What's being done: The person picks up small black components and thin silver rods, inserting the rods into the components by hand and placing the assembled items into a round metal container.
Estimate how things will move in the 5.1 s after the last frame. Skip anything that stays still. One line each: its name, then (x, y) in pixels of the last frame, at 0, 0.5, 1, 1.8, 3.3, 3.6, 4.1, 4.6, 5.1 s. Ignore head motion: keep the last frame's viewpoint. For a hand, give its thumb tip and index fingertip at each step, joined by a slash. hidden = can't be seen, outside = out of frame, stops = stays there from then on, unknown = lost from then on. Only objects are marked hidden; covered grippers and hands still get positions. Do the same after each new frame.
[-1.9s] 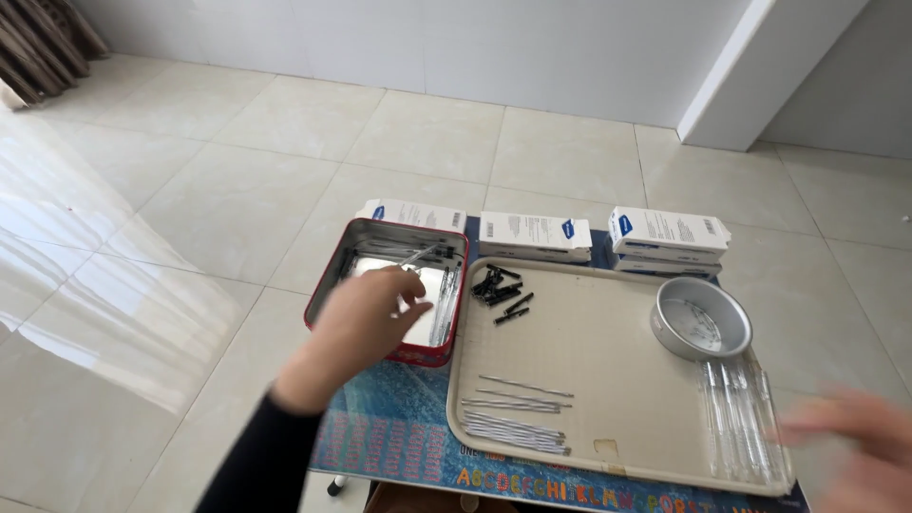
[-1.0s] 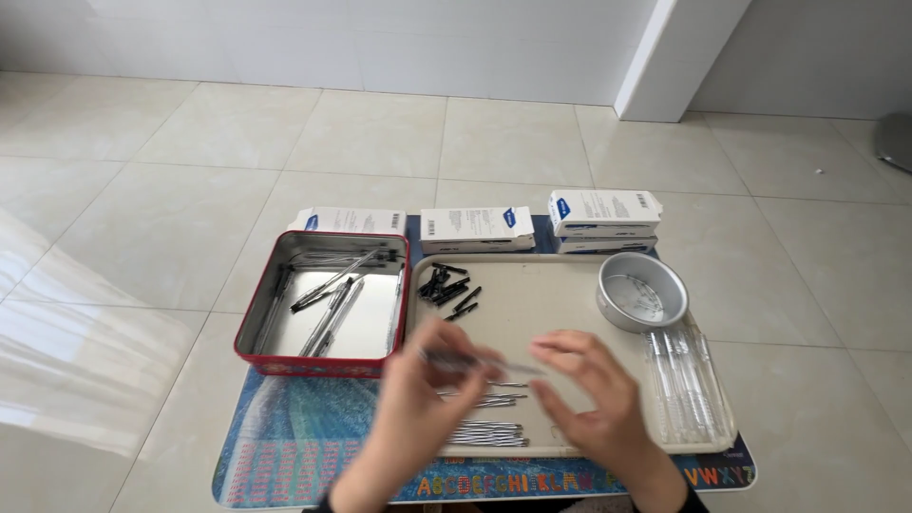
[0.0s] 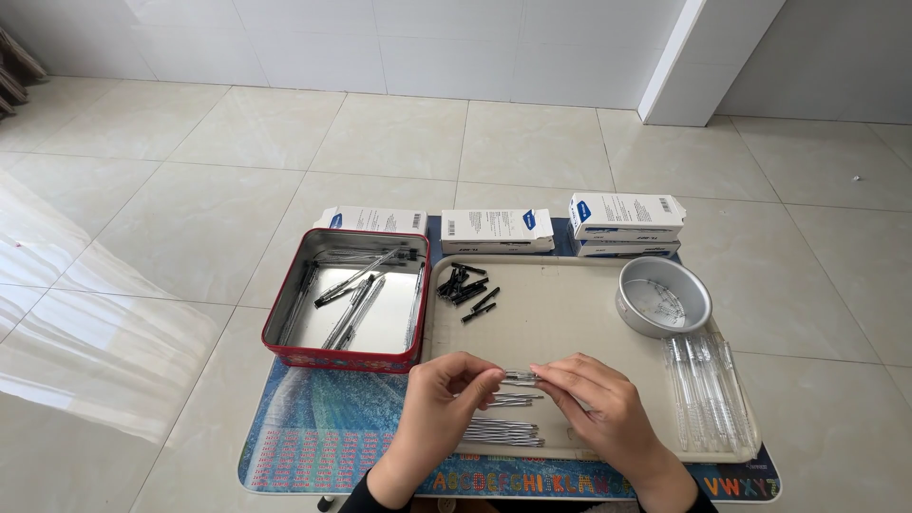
clear pen barrel: (533, 379) (544, 361) (544, 356) (591, 327) (723, 375) hidden hidden hidden hidden
clear pen barrel: hidden hidden hidden (354, 308) (354, 308) (354, 308) (354, 308) (375, 269) (552, 350)
small black pen component: (510, 376) (479, 352) hidden hidden hidden hidden hidden hidden hidden
thin silver rod: hidden hidden hidden (524, 347) (489, 369) (503, 372) hidden hidden hidden
left hand: (502, 376)/(501, 380) (452, 342)/(446, 378) (455, 306)/(466, 298) (497, 363)/(507, 361) (455, 396)/(479, 374) (496, 374)/(497, 351) (459, 369)/(465, 348) (358, 310)/(366, 306) (541, 357)/(533, 373)
right hand: (536, 389)/(529, 366) (550, 374)/(542, 356) (550, 369)/(546, 355) (612, 337)/(600, 318) (718, 360)/(727, 360) (647, 358)/(646, 348) (554, 371)/(549, 354) (558, 359)/(554, 354) (547, 363)/(547, 349)

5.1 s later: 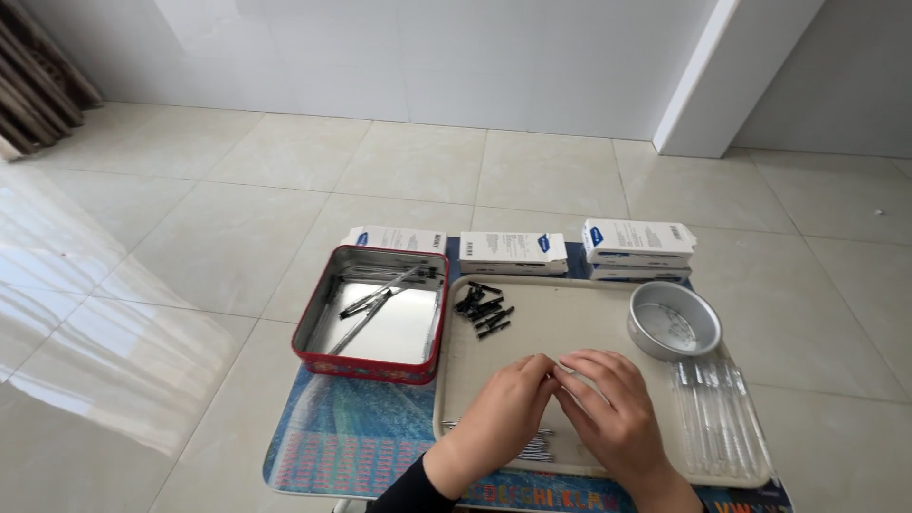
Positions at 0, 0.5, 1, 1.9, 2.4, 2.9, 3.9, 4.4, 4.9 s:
clear pen barrel: (561, 370) (556, 373) (553, 376) (553, 374) (560, 373) (565, 362) (566, 367) (552, 376) (609, 369)
small black pen component: hidden (534, 368) (532, 373) (532, 372) (513, 368) hidden hidden hidden hidden
left hand: (551, 378)/(543, 393) (520, 372)/(522, 363) (523, 378)/(525, 367) (520, 369)/(513, 382) (492, 352)/(467, 387) (483, 305)/(476, 318) (534, 317)/(539, 300) (510, 397)/(520, 388) (501, 399)/(510, 393)
right hand: (557, 384)/(557, 370) (567, 386)/(558, 366) (565, 390)/(551, 370) (563, 387)/(552, 368) (568, 386)/(556, 367) (574, 379)/(564, 361) (570, 377)/(561, 360) (581, 385)/(561, 372) (628, 388)/(611, 360)

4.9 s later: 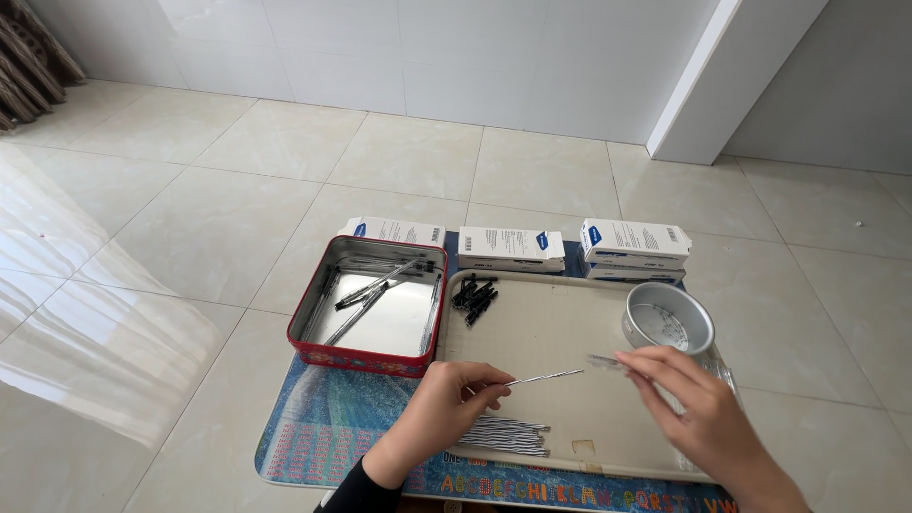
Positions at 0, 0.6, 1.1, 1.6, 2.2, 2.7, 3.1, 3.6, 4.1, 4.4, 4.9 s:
clear pen barrel: (616, 363) (651, 333) (747, 367) (729, 408) hidden hidden hidden hidden hidden hidden hidden
clear pen barrel: (356, 313) (356, 313) (356, 313) (356, 313) (356, 313) (356, 313) (356, 313) (385, 295) (527, 302) (575, 314) (586, 322)
thin silver rod: (542, 378) (528, 374) (527, 370) (527, 384) (519, 398) (516, 403) hidden hidden hidden hidden hidden
left hand: (506, 391)/(515, 386) (493, 385)/(504, 380) (487, 381)/(499, 373) (487, 383)/(496, 377) (487, 396)/(492, 390) (463, 405)/(483, 398) (461, 397)/(481, 388) (363, 299)/(373, 298) (522, 307)/(517, 292) (555, 314)/(560, 307) (545, 320)/(549, 302)
right hand: (631, 383)/(616, 355) (634, 342)/(638, 334) (749, 387)/(747, 367) (723, 389)/(732, 386) (753, 388)/(756, 375) (653, 368)/(667, 328) (592, 366)/(597, 327) (597, 371)/(598, 338) (577, 330)/(574, 293) (574, 333)/(565, 306) (583, 331)/(570, 315)

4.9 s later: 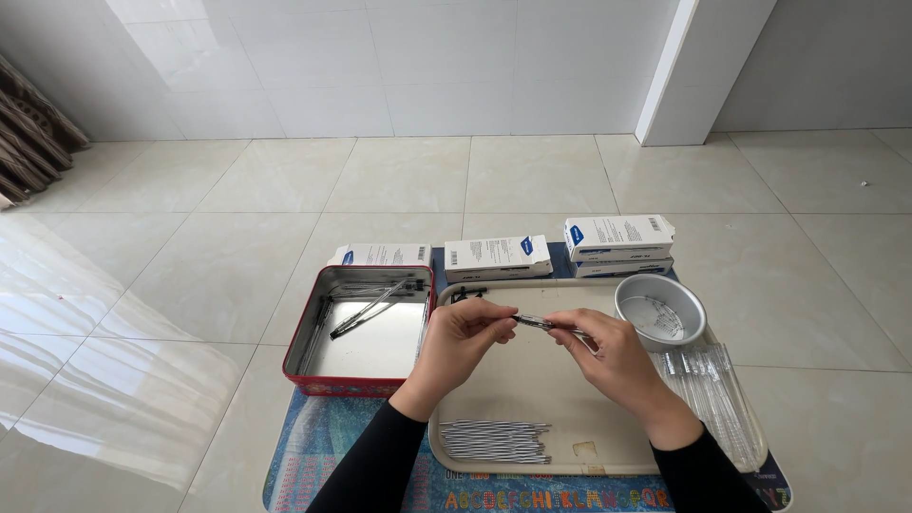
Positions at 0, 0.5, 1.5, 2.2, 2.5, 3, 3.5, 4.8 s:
clear pen barrel: (550, 325) (550, 326) (539, 329) (544, 323) (564, 309) (574, 307) (577, 302) (702, 361)
small black pen component: (526, 319) (524, 323) (472, 298) hidden hidden hidden hidden hidden
thin silver rod: hidden hidden hidden (521, 333) (536, 319) (527, 315) (519, 309) (502, 417)
left hand: (515, 327)/(518, 309) (513, 323)/(515, 321) (455, 321)/(466, 317) (499, 304)/(530, 328) (517, 329)/(526, 331) (504, 324)/(517, 321) (496, 321)/(511, 316) (458, 424)/(475, 407)
right hand: (555, 333)/(541, 319) (553, 334)/(540, 323) (544, 332)/(533, 323) (554, 324)/(538, 329) (582, 310)/(562, 311) (590, 308)/(576, 304) (592, 306)/(582, 297) (689, 361)/(701, 376)

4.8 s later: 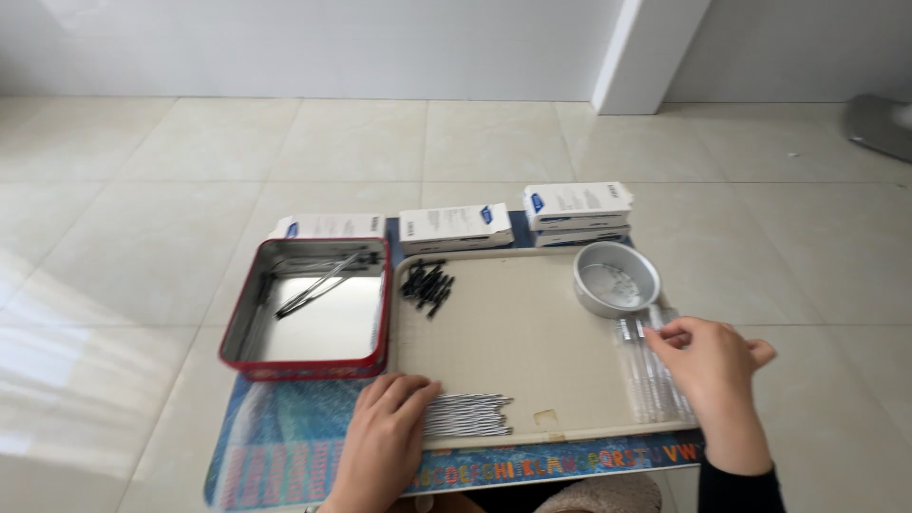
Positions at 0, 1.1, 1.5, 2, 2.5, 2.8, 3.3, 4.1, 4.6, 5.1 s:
clear pen barrel: (321, 285) (342, 280) (386, 291) (505, 376) (509, 375) (507, 372) (520, 361) (520, 351) (538, 328) (574, 350)
small black pen component: hidden hidden hidden hidden (490, 373) (480, 370) (438, 322) hidden hidden hidden
thin silver rod: hidden hidden hidden hidden hidden hidden hidden (503, 358) (484, 373) (484, 365)
left hand: (422, 406)/(439, 388) (298, 305)/(305, 307) (362, 321)/(366, 304) (494, 385)/(492, 369) (481, 378)/(483, 374) (467, 364)/(462, 385) (410, 319)/(407, 345) (486, 376)/(495, 362) (472, 386)/(478, 385) (461, 372)/(469, 370)
right hand: (645, 329)/(656, 343) (530, 358)/(530, 351) (522, 361)/(527, 345) (508, 389)/(506, 365) (513, 385)/(508, 366) (511, 383)/(509, 364) (523, 374)/(521, 358) (546, 338)/(523, 340) (563, 333)/(542, 324) (544, 360)/(541, 352)

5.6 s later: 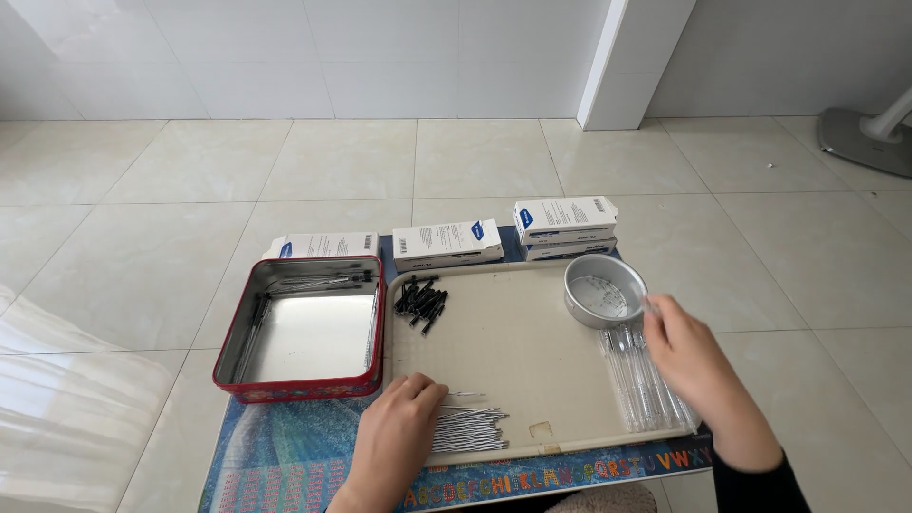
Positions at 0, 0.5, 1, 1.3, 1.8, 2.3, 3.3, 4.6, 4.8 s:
clear pen barrel: (651, 313) (626, 359) hidden hidden hidden hidden hidden hidden hidden
clear pen barrel: hidden hidden hidden hidden hidden (484, 370) (496, 367) (501, 358) (490, 366)
small black pen component: hidden hidden hidden hidden hidden hidden (469, 366) (427, 288) hidden
left hand: (427, 401)/(441, 397) (444, 405)/(446, 405) (467, 403)/(464, 395) (280, 314)/(292, 307) (303, 312)/(309, 302) (480, 374)/(472, 368) (459, 374)/(462, 365) (410, 312)/(421, 316) (442, 378)/(477, 354)
right hand: (646, 319)/(638, 314) (620, 351)/(634, 372) (608, 340)/(623, 351) (540, 372)/(542, 362) (522, 370)/(527, 373) (488, 385)/(481, 361) (495, 380)/(490, 359) (504, 368)/(498, 357) (509, 369)/(495, 367)

